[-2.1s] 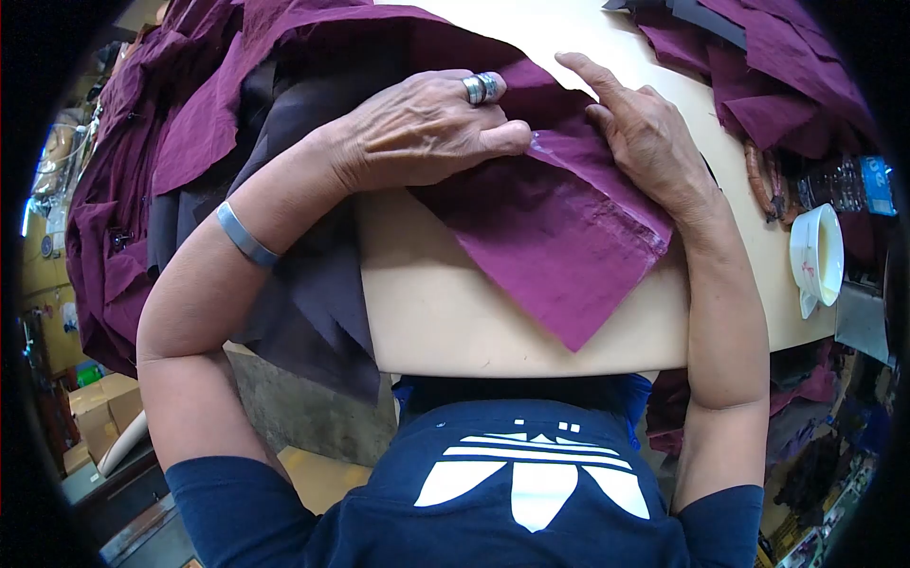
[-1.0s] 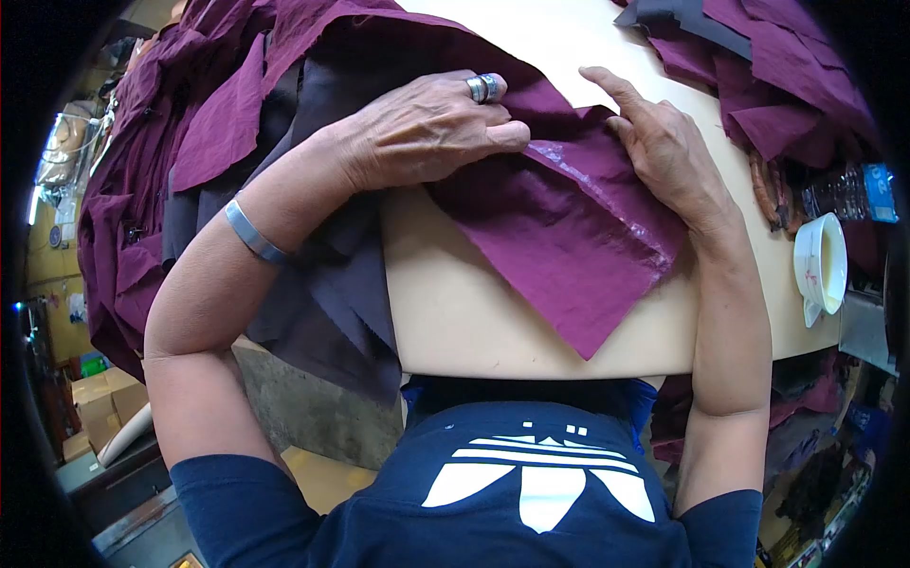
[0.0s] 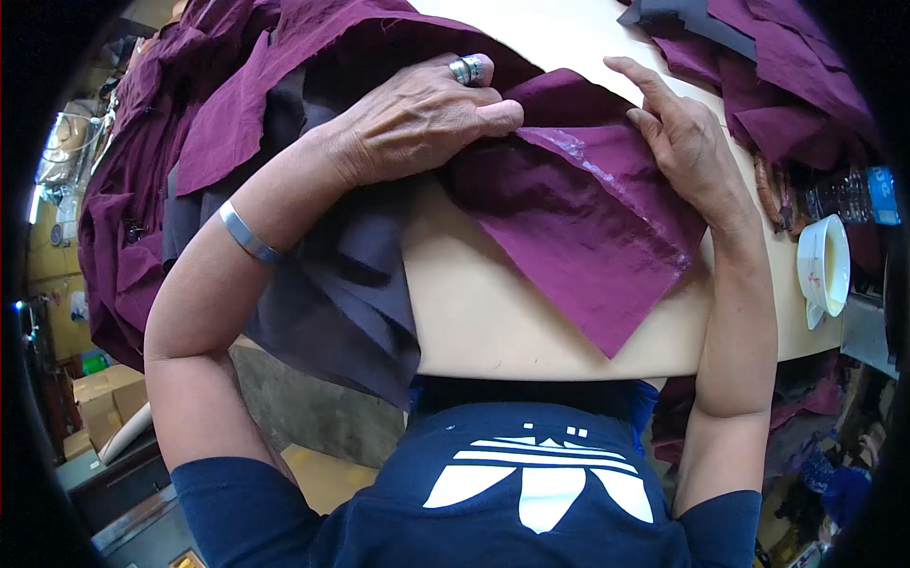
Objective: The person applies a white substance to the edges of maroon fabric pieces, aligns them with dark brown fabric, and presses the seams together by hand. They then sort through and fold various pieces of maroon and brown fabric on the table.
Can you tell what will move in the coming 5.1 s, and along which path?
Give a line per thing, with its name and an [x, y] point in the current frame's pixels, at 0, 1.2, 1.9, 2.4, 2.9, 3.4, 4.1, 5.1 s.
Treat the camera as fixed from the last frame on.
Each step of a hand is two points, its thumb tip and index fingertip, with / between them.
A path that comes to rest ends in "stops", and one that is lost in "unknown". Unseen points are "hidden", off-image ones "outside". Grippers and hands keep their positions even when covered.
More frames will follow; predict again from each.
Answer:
maroon fabric piece with a seam: [569, 170] [564, 153] [522, 130] [535, 132] [466, 85] [500, 96] [506, 144] [509, 133]
dark brown fabric piece: [348, 270] [361, 260] [350, 256] [379, 264] [349, 277] [354, 273] [339, 172] [374, 259]
left hand: [478, 131]/[501, 120] [474, 126]/[485, 105] [426, 74]/[445, 50] [419, 140]/[439, 96] [421, 138]/[429, 125] [432, 171]/[448, 160] [451, 250]/[461, 230] [458, 93]/[442, 80]
right hand: [635, 115]/[608, 54] [639, 114]/[622, 61] [618, 111]/[604, 55] [625, 118]/[609, 59] [468, 19]/[468, 4] [519, 36]/[525, 5] [578, 114]/[564, 71] [602, 129]/[585, 78]

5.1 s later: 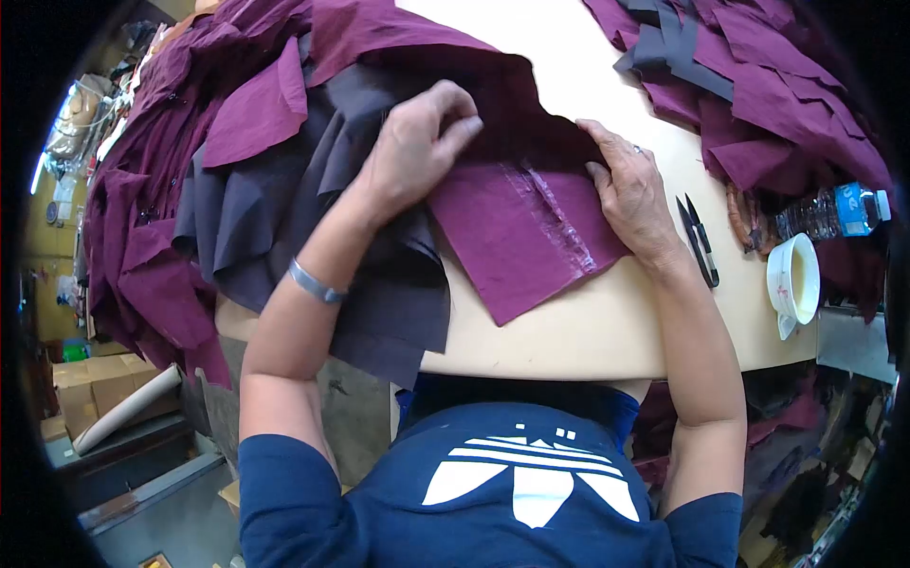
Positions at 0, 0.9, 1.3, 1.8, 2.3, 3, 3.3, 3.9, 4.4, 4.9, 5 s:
maroon fabric piece with a seam: [515, 163] [562, 149] [559, 158] [563, 166] [561, 167] [563, 168] [563, 165] [561, 161] [567, 186] [564, 193] [564, 193]
dark brown fabric piece: [391, 263] [405, 218] stops
left hand: [478, 125]/[465, 113] [560, 218]/[590, 212] [569, 235]/[605, 234] [567, 264]/[602, 253] [568, 283]/[619, 279] [552, 250]/[597, 238] [553, 242]/[593, 227] [548, 234]/[584, 220] [521, 213]/[556, 189] [512, 224]/[548, 204] [513, 227]/[554, 211]
right hand: [593, 164]/[582, 120] [618, 174]/[627, 164] [624, 172]/[625, 159] [625, 171]/[627, 158] [624, 171]/[624, 158] [625, 164]/[632, 162] [626, 165]/[632, 161] [621, 158]/[625, 148] [609, 181]/[615, 168] [610, 156]/[621, 162] [611, 158]/[621, 165]

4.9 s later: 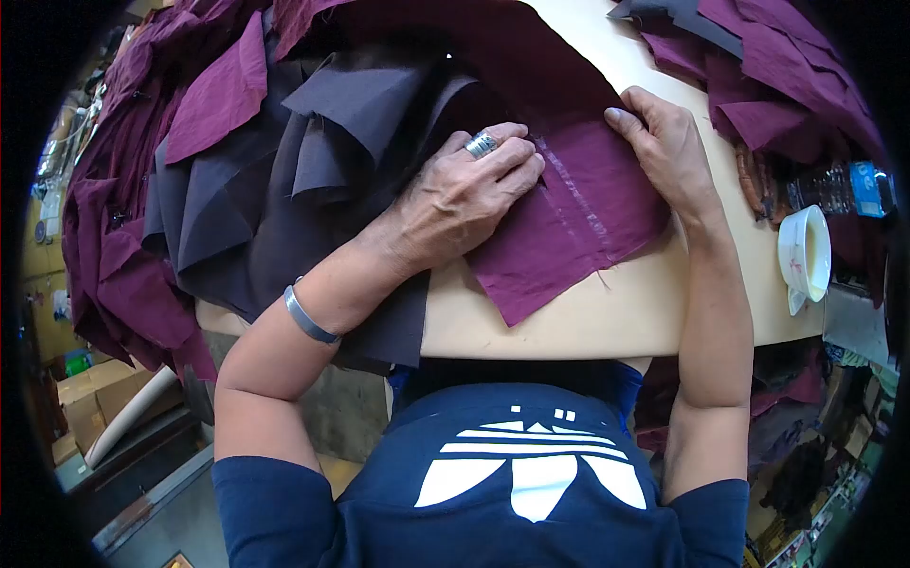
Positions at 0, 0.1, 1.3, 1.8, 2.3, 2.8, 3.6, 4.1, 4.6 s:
maroon fabric piece with a seam: [557, 149] [557, 150] [553, 144] [541, 140] [546, 146] [560, 174] [550, 162] stops
left hand: [498, 185]/[539, 162] [499, 189]/[546, 170] [486, 175]/[532, 157] [479, 148]/[516, 121] [476, 159]/[526, 139] [490, 199]/[522, 180] [475, 159]/[518, 133] [479, 150]/[516, 127] [481, 151]/[509, 129]
right hand: [609, 108]/[621, 116] [610, 110]/[622, 118] [579, 101]/[588, 98] [555, 80]/[565, 73] [564, 81]/[571, 81] [584, 126]/[579, 125] [564, 77]/[576, 76] [565, 80]/[575, 79] [564, 70]/[575, 73]

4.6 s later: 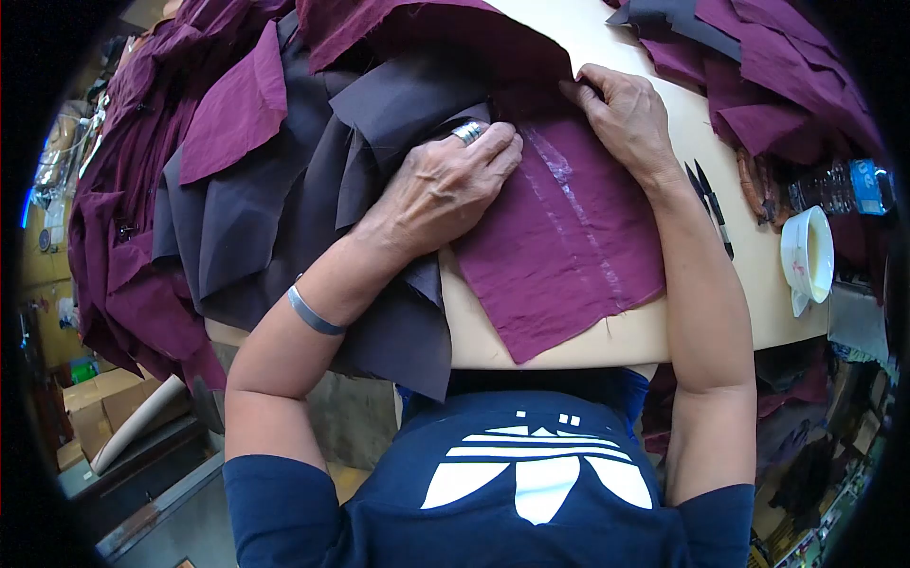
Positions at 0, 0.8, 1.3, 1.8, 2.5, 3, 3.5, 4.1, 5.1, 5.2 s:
maroon fabric piece with a seam: [555, 168] [547, 156] [548, 157] [546, 158] [514, 161] [498, 161] [500, 160] [508, 162] stops
dark brown fabric piece: [370, 192] [370, 192] [370, 192] [370, 192] [376, 255] [375, 247] [371, 237] [378, 230] [348, 241] [340, 235]
left hand: [485, 165]/[513, 142] [475, 152]/[491, 135] [471, 150]/[514, 131] [476, 144]/[504, 121] [471, 130]/[487, 118] [450, 92]/[453, 81] [441, 79]/[443, 69] [431, 110]/[407, 78] [403, 149]/[429, 109] [404, 152]/[438, 113]
right hand: [566, 81]/[576, 84] [563, 72]/[572, 77] [566, 77]/[570, 72] [565, 76]/[571, 75] [535, 116]/[519, 103] [525, 136]/[493, 110] stops

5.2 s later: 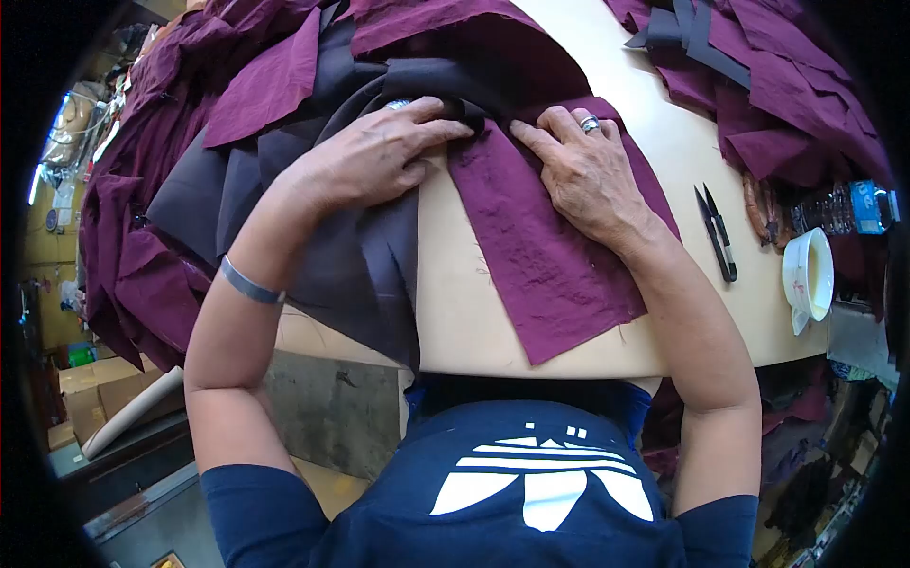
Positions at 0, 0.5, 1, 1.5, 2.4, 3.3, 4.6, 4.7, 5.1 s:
maroon fabric piece with a seam: [533, 185] [531, 186] [528, 187] [527, 187] [520, 181] [515, 178] [556, 179] [556, 174] [550, 164]
dark brown fabric piece: [367, 239] [367, 243] [371, 245] [385, 256] [376, 245] [381, 240] [386, 245] [389, 249] [388, 263]
left hand: [433, 163]/[466, 128] [459, 132]/[463, 121] [442, 132]/[461, 122] [419, 154]/[419, 142] [448, 96]/[470, 72] [460, 90]/[470, 76] [514, 104]/[471, 72] [513, 105]/[473, 76] [492, 109]/[504, 102]
right hand: [547, 154]/[522, 127] [545, 156]/[523, 129] [551, 153]/[520, 121] [546, 162]/[515, 129] [538, 154]/[509, 123] [532, 144]/[506, 114] [619, 340]/[613, 301] [615, 322]/[608, 285] [602, 300]/[596, 272]

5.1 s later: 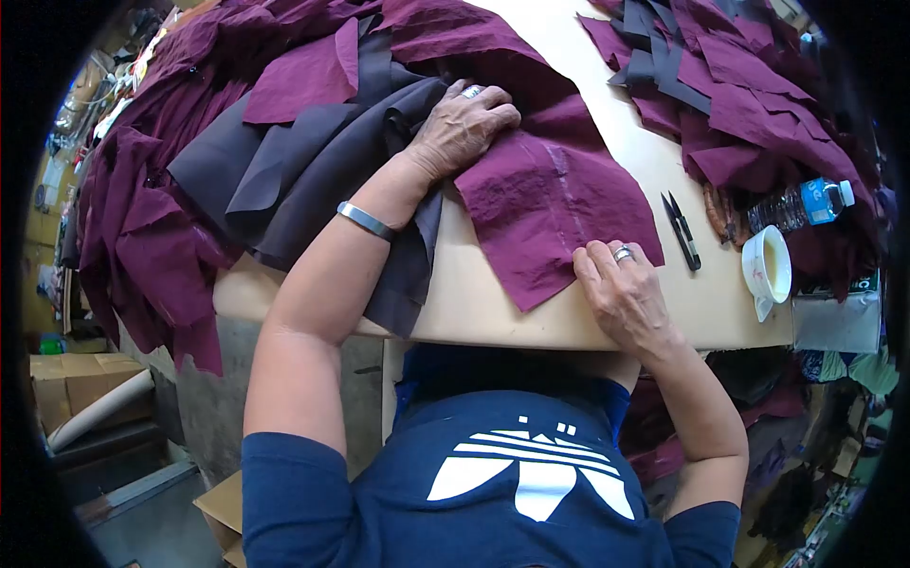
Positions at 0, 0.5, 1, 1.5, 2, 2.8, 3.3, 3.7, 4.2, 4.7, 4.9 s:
maroon fabric piece with a seam: [547, 168] [542, 149] [566, 143] [555, 152] [557, 157] [556, 164] [557, 166] [557, 166] [561, 164] [554, 167] [554, 169]
dark brown fabric piece: [405, 241] [404, 224] [391, 231] [405, 235] [423, 246] stops
left hand: [501, 123]/[512, 118] [510, 129]/[514, 119] [510, 195]/[505, 179] [501, 146]/[512, 145] [535, 198]/[530, 172] [535, 205]/[525, 200] [537, 184]/[538, 188] [535, 211]/[530, 196] [526, 206]/[520, 169] [518, 211]/[520, 180] [516, 212]/[516, 182]
right hand: [589, 276]/[584, 252] [615, 234]/[603, 209] [662, 76]/[658, 78] [625, 93]/[621, 102] [626, 98]/[621, 104] [612, 93]/[605, 105] [613, 95]/[609, 111] [617, 97]/[611, 110] [608, 100]/[621, 103] [563, 154]/[596, 100] [583, 130]/[598, 101]

